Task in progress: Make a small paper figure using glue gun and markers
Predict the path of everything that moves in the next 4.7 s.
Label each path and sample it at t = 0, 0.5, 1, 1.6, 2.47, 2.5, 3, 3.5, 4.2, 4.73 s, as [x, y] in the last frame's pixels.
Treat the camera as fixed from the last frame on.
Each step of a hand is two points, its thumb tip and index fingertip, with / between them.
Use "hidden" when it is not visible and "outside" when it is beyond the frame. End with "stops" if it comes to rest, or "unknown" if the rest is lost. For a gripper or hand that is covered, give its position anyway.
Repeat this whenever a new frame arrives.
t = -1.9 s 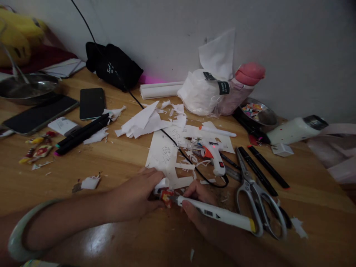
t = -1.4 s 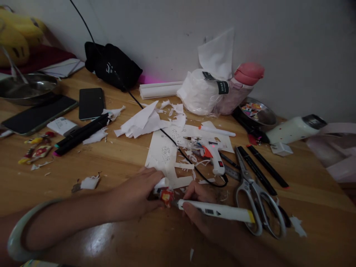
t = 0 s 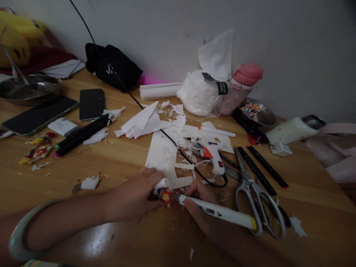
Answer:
white marker with yellow end: [217, 211] [217, 211] [216, 210] [214, 211] [215, 211] [216, 211] [209, 217] [207, 217] [143, 129] [136, 136]
white marker with orange end: [215, 131] [215, 131] [215, 131] [215, 131] [215, 131] [215, 131] [215, 131] [215, 131] [215, 131] [226, 122]
white cap of yellow marker: [161, 184] [161, 185] [161, 185] [161, 186] [162, 185] [162, 185] [165, 202] [163, 212] [153, 121] [155, 123]
white cap of orange marker: [231, 134] [231, 134] [231, 134] [231, 134] [231, 134] [231, 134] [231, 134] [231, 134] [231, 134] [239, 129]
left hand: [166, 203]/[164, 192] [166, 203]/[164, 192] [164, 201]/[165, 193] [161, 199]/[166, 194] [165, 203]/[165, 193] [165, 203]/[165, 193] [166, 206]/[172, 203] [159, 223]/[164, 226] [142, 164]/[150, 153] [167, 209]/[161, 203]
right hand: [185, 199]/[188, 203] [185, 198]/[187, 202] [185, 197]/[188, 201] [183, 199]/[185, 201] [185, 201]/[188, 205] [185, 200]/[189, 205] [178, 208]/[182, 204] [173, 231]/[169, 215] [244, 143]/[236, 139] [236, 132]/[238, 130]

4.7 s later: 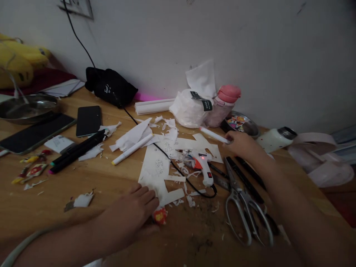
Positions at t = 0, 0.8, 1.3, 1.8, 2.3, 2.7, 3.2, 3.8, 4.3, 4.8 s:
white marker with orange end: [214, 135] [206, 216] [231, 241] [211, 231] [210, 231] [209, 230] [208, 230] [210, 229] [210, 227] [213, 226]
white cap of orange marker: [226, 141] [163, 213] [150, 213] [156, 210] [157, 208] stops
left hand: [160, 224]/[155, 217] [162, 242]/[168, 205] [152, 218]/[150, 222] [157, 222]/[162, 213] [157, 222]/[162, 214] [158, 223]/[161, 213] [158, 222]/[161, 214] [157, 222]/[161, 214] [156, 221]/[164, 214] [157, 234]/[160, 214]
right hand: [224, 144]/[226, 142] [178, 220]/[180, 215] [200, 225]/[204, 224] [182, 226]/[186, 226] [182, 225]/[186, 227] [182, 225]/[186, 227] [181, 226]/[185, 226] [181, 224]/[185, 224] [182, 224]/[186, 224] [184, 220]/[188, 218]

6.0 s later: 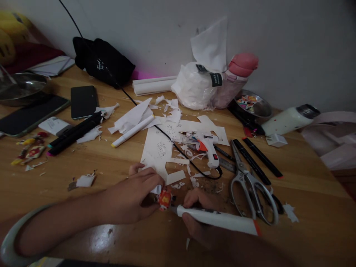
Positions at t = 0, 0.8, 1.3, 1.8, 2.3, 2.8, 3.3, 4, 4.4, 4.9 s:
white marker with orange end: [218, 220] [218, 217] [214, 215] [214, 216] [218, 215] [214, 214] [218, 214] [215, 214] stops
left hand: [157, 202]/[162, 195] [158, 204]/[167, 200] [159, 205]/[163, 198] [158, 205]/[164, 199] [157, 204]/[164, 198] [157, 205]/[165, 199] [156, 207]/[167, 194] [157, 202]/[164, 195] [158, 202]/[164, 191] [159, 202]/[164, 192]
right hand: [183, 212]/[186, 212] [186, 208]/[190, 210] [184, 210]/[188, 210] [182, 214]/[186, 213] [186, 208]/[189, 209] [185, 207]/[189, 209] [187, 205]/[190, 205] [183, 203]/[187, 201] [181, 203]/[184, 201] [180, 201]/[184, 200]

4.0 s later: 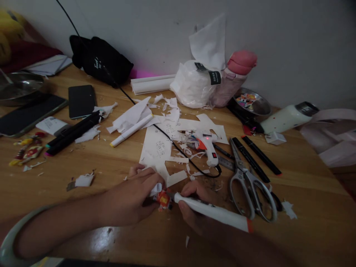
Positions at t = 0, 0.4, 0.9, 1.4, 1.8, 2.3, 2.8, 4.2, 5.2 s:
white marker with orange end: [214, 212] [212, 211] [211, 213] [210, 211] [212, 208] [210, 209] [210, 211] [209, 214] [217, 205]
right hand: [182, 201]/[186, 200] [180, 201]/[183, 200] [179, 200]/[183, 198] [181, 202]/[183, 200] [181, 201]/[185, 201] [181, 202]/[184, 200] [179, 204]/[181, 200] [178, 209]/[180, 205] [186, 203]/[190, 203]

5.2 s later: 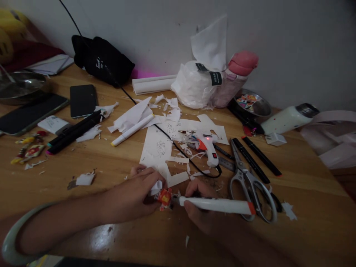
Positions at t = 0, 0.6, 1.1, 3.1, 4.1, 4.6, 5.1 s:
white marker with yellow end: [130, 131] [130, 131] [130, 131] [130, 131] [197, 191] [225, 203] [215, 210]
white marker with orange end: [217, 205] [210, 208] [208, 210] [277, 175] [253, 164] stops
white cap of yellow marker: [150, 117] [150, 117] [150, 117] [150, 117] [160, 199] [155, 191] [155, 191]
white cap of orange marker: [157, 187] [157, 187] [157, 187] [210, 181] [249, 143] stops
left hand: [157, 200]/[165, 191] [157, 200]/[164, 193] [158, 200]/[164, 192] [145, 159]/[147, 150] [162, 209]/[175, 200] [157, 212]/[164, 188] unknown
right hand: [187, 202]/[190, 202] [180, 204]/[181, 200] [178, 207]/[180, 201] [258, 164]/[249, 169] [179, 202]/[172, 213] [209, 196]/[185, 178] [174, 199]/[177, 199]

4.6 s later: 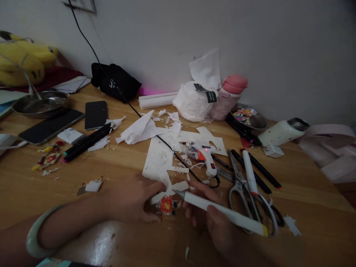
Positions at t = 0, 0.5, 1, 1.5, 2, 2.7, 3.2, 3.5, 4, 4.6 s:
white marker with yellow end: [224, 213] [216, 221] [214, 220] [215, 220] [216, 221] [217, 220] [218, 219] [217, 218] [218, 219] [213, 222]
right hand: [205, 202]/[185, 186] [175, 207]/[177, 207] [175, 209]/[176, 208] [176, 209]/[177, 208] [178, 208]/[179, 209] [178, 209]/[180, 211] [180, 207]/[182, 210] [179, 207]/[181, 211] [177, 209]/[179, 210] [174, 211]/[175, 209]

